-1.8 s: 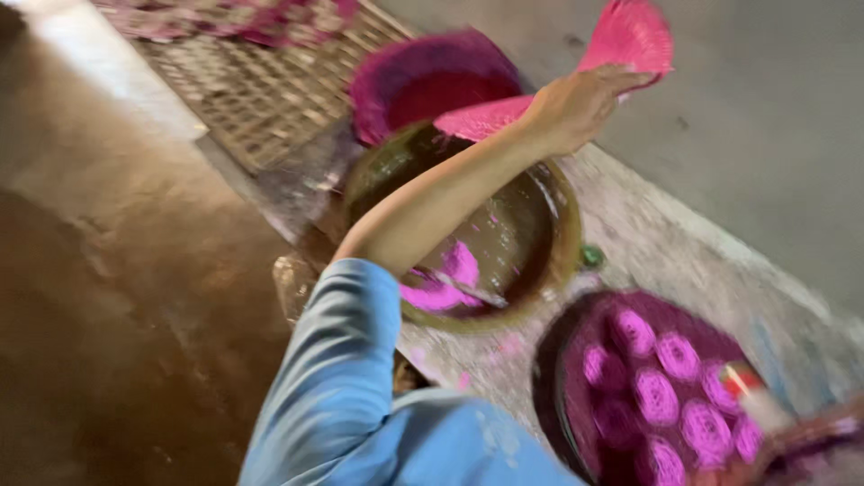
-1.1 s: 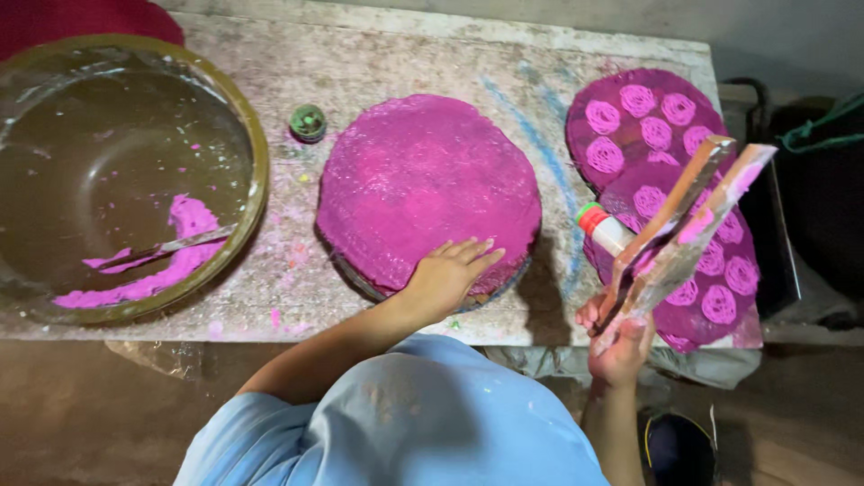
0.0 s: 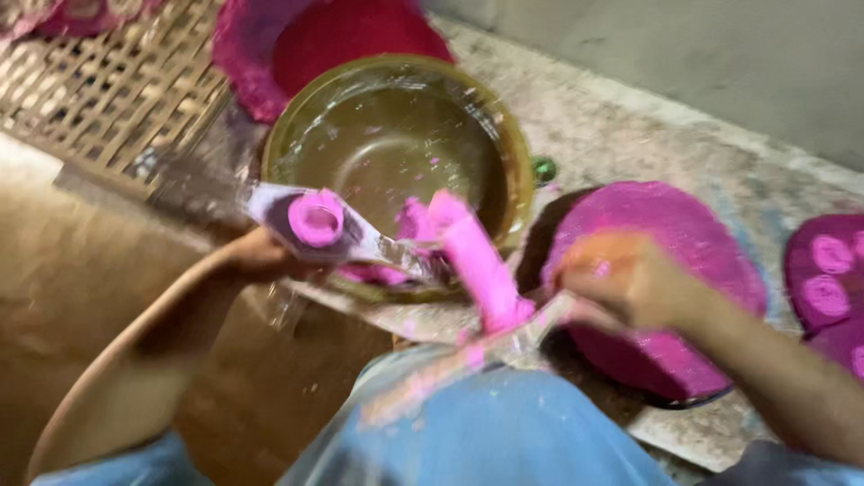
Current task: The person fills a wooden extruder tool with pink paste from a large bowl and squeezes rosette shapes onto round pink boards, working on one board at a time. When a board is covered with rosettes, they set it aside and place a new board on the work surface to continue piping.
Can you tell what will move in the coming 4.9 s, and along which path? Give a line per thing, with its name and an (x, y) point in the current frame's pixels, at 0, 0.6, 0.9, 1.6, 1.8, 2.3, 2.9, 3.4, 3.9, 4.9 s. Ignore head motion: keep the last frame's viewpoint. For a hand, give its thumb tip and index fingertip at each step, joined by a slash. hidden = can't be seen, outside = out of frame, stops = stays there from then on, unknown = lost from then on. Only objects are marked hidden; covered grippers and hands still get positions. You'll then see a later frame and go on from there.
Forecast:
wooden extruder press: (425, 277) (305, 178) (303, 193) (295, 181) (278, 153) (354, 186) (315, 111) (376, 156) (358, 167) (306, 115)
metal knife: (400, 245) (381, 236) (418, 187) (387, 253) (401, 228) (365, 187) (391, 154) (403, 170) (368, 164) (333, 165)
left hand: (367, 287)/(393, 279) (322, 213)/(310, 190) (331, 203)/(301, 170) (321, 190)/(275, 150) (299, 173)/(259, 130) (354, 208)/(348, 164) (322, 138)/(306, 84) (362, 172)/(337, 111) (359, 201)/(356, 144) (316, 140)/(272, 86)
right hand: (560, 312)/(561, 290) (424, 238)/(423, 231) (462, 201)/(454, 200) (421, 268)/(398, 257) (437, 234)/(418, 233) (357, 205)/(351, 193) (415, 198)/(410, 176) (421, 180)/(427, 184) (415, 180)/(409, 166) (368, 193)/(349, 155)

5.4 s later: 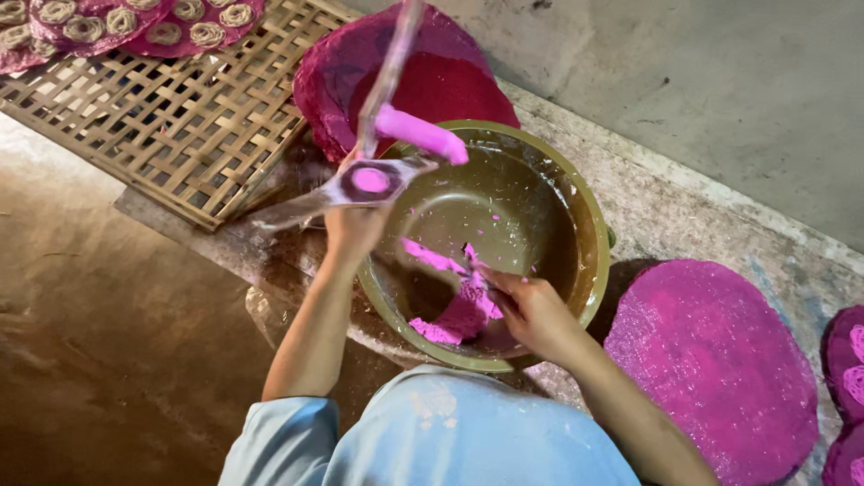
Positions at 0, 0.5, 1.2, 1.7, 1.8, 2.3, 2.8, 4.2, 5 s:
wooden extruder press: (375, 155) (566, 298) (747, 484) (813, 453) (797, 458) (740, 418) (757, 406) (704, 346) (707, 322)
metal knife: (462, 270) (472, 287) (485, 309) stops
left hand: (398, 189)/(383, 159) (520, 359)/(544, 331) outside/(734, 462) (753, 407)/(820, 335) (737, 367)/(789, 320) (662, 310)/(678, 318) (679, 302)/(701, 314) (627, 256)/(657, 273) (655, 254)/(676, 276)
right hand: (494, 297)/(477, 270) (673, 281)/(632, 206) outside outside outside (808, 470)/outside (815, 459)/outside (760, 382)/(736, 406) (765, 363)/(746, 382)

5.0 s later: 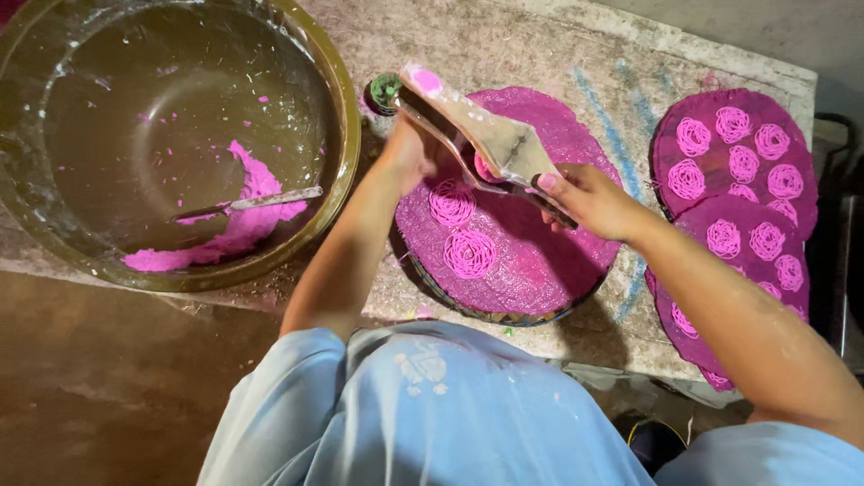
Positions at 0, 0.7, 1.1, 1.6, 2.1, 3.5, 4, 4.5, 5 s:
wooden extruder press: (493, 149) (494, 156) (483, 116) (492, 98) (500, 86) (552, 78) (564, 60) (568, 42) (372, 350)
left hand: (414, 81)/(455, 104) (383, 56)/(435, 60) (372, 12)/(409, 38) outside/(421, 23) (443, 50)/(475, 75) outside (521, 15)/(547, 67) (518, 114)/(537, 56) (374, 385)/(399, 339)
right hand: (544, 177)/(543, 202) (561, 172)/(543, 212) (535, 137)/(537, 169) (540, 127)/(550, 155) (550, 116)/(552, 136) (592, 102)/(602, 134) (606, 85)/(606, 117) (604, 123)/(610, 113) (481, 366)/(486, 322)

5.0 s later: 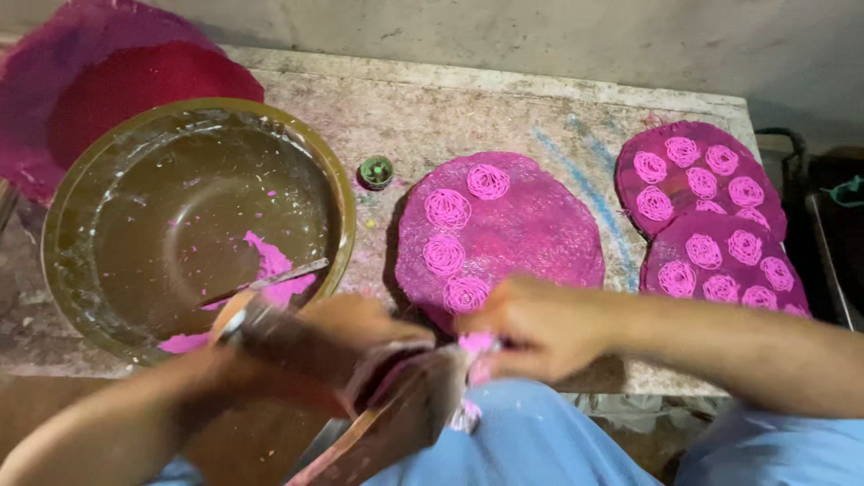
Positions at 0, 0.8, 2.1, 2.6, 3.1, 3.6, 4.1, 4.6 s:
wooden extruder press: (385, 385) (282, 270) (205, 272) (253, 230) (115, 270) (120, 281) (125, 278) (97, 263)
metal knife: (267, 282) (267, 282) (267, 282) (267, 282) (258, 278) (281, 254) (256, 322) (267, 318)
pink paste rosette: (447, 209) hidden (470, 211) (233, 237) hidden hidden hidden hidden
left hand: (390, 418)/(408, 374) (275, 334)/(310, 328) (242, 306)/(239, 292) (276, 255)/(229, 218) (150, 282)/(80, 248) (157, 287)/(91, 251) (149, 278)/(86, 247) (140, 270)/(86, 239)
right hand: (478, 381)/(480, 347) (362, 178)/(319, 151) (466, 217)/(469, 201) (304, 255)/(255, 242) (299, 270)/(286, 257) (309, 256)/(303, 250) (285, 332)/(264, 318) (290, 319)/(277, 306)

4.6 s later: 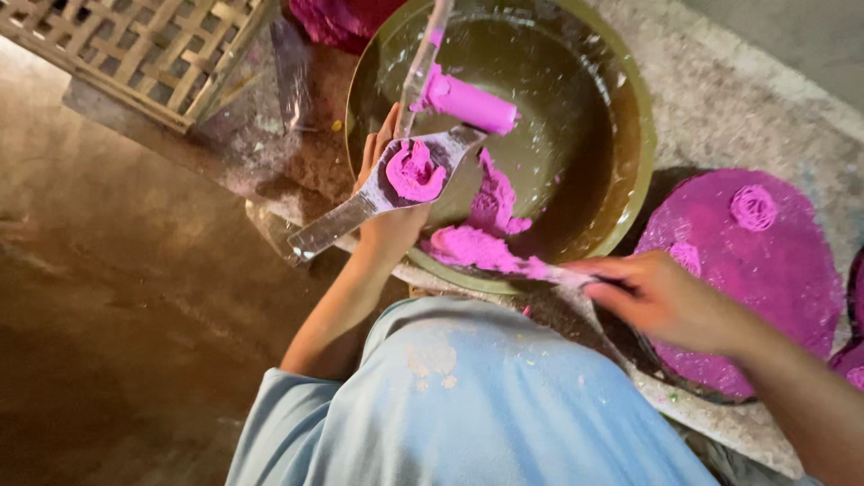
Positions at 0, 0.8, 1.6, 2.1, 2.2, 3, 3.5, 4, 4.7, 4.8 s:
wooden extruder press: (419, 146) (460, 133) (469, 147) (423, 98) (412, 84) (349, 27) (699, 276) (783, 384) (839, 248) (825, 218)
metal knife: (540, 270) (560, 164) (520, 180) (550, 152) (531, 119) (491, 186) (499, 202) (506, 218) stops
left hand: (445, 169)/(427, 120) (466, 173)/(463, 113) (464, 174)/(473, 120) (442, 121)/(425, 72) (430, 107)/(412, 57) (385, 78)/(362, 36) (616, 320)/(642, 283) (760, 408)/(763, 390) (804, 133)/(847, 127) (789, 105)/(822, 99)
right hand: (585, 290)/(559, 265) (680, 193)/(643, 170) (590, 208)/(578, 189) (609, 182)/(573, 147) (580, 172)/(556, 121) (530, 220)/(507, 189) outside/(861, 183) (858, 454)/outside outside/(804, 311) outside/(793, 286)

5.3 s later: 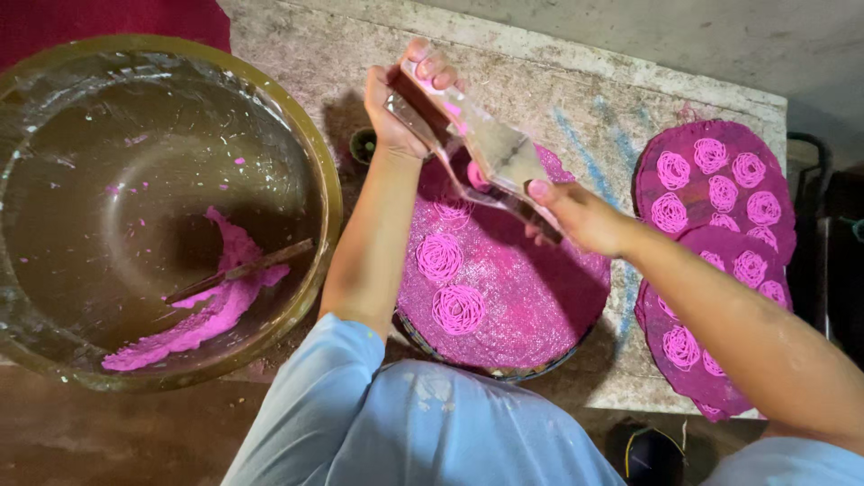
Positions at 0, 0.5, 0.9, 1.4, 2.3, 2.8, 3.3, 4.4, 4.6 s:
wooden extruder press: (486, 159) (503, 150) (516, 133) (536, 301) (568, 319) (584, 298) (584, 270) (538, 246) (539, 229)
left hand: (393, 62)/(414, 54) (425, 52)/(468, 62) (451, 126)/(452, 116) (438, 190)/(499, 184) (495, 212)/(517, 233) (541, 240)/(560, 278) (502, 246)/(529, 223) (452, 153)/(475, 178) (469, 153)/(511, 174)
right hand: (541, 186)/(530, 227) (556, 182)/(541, 215) (552, 167)/(541, 192) (605, 322)/(562, 339) (615, 359)/(600, 389) (627, 352)/(616, 372) (628, 333)/(602, 351) (582, 273)/(588, 302) (589, 267)/(591, 296)

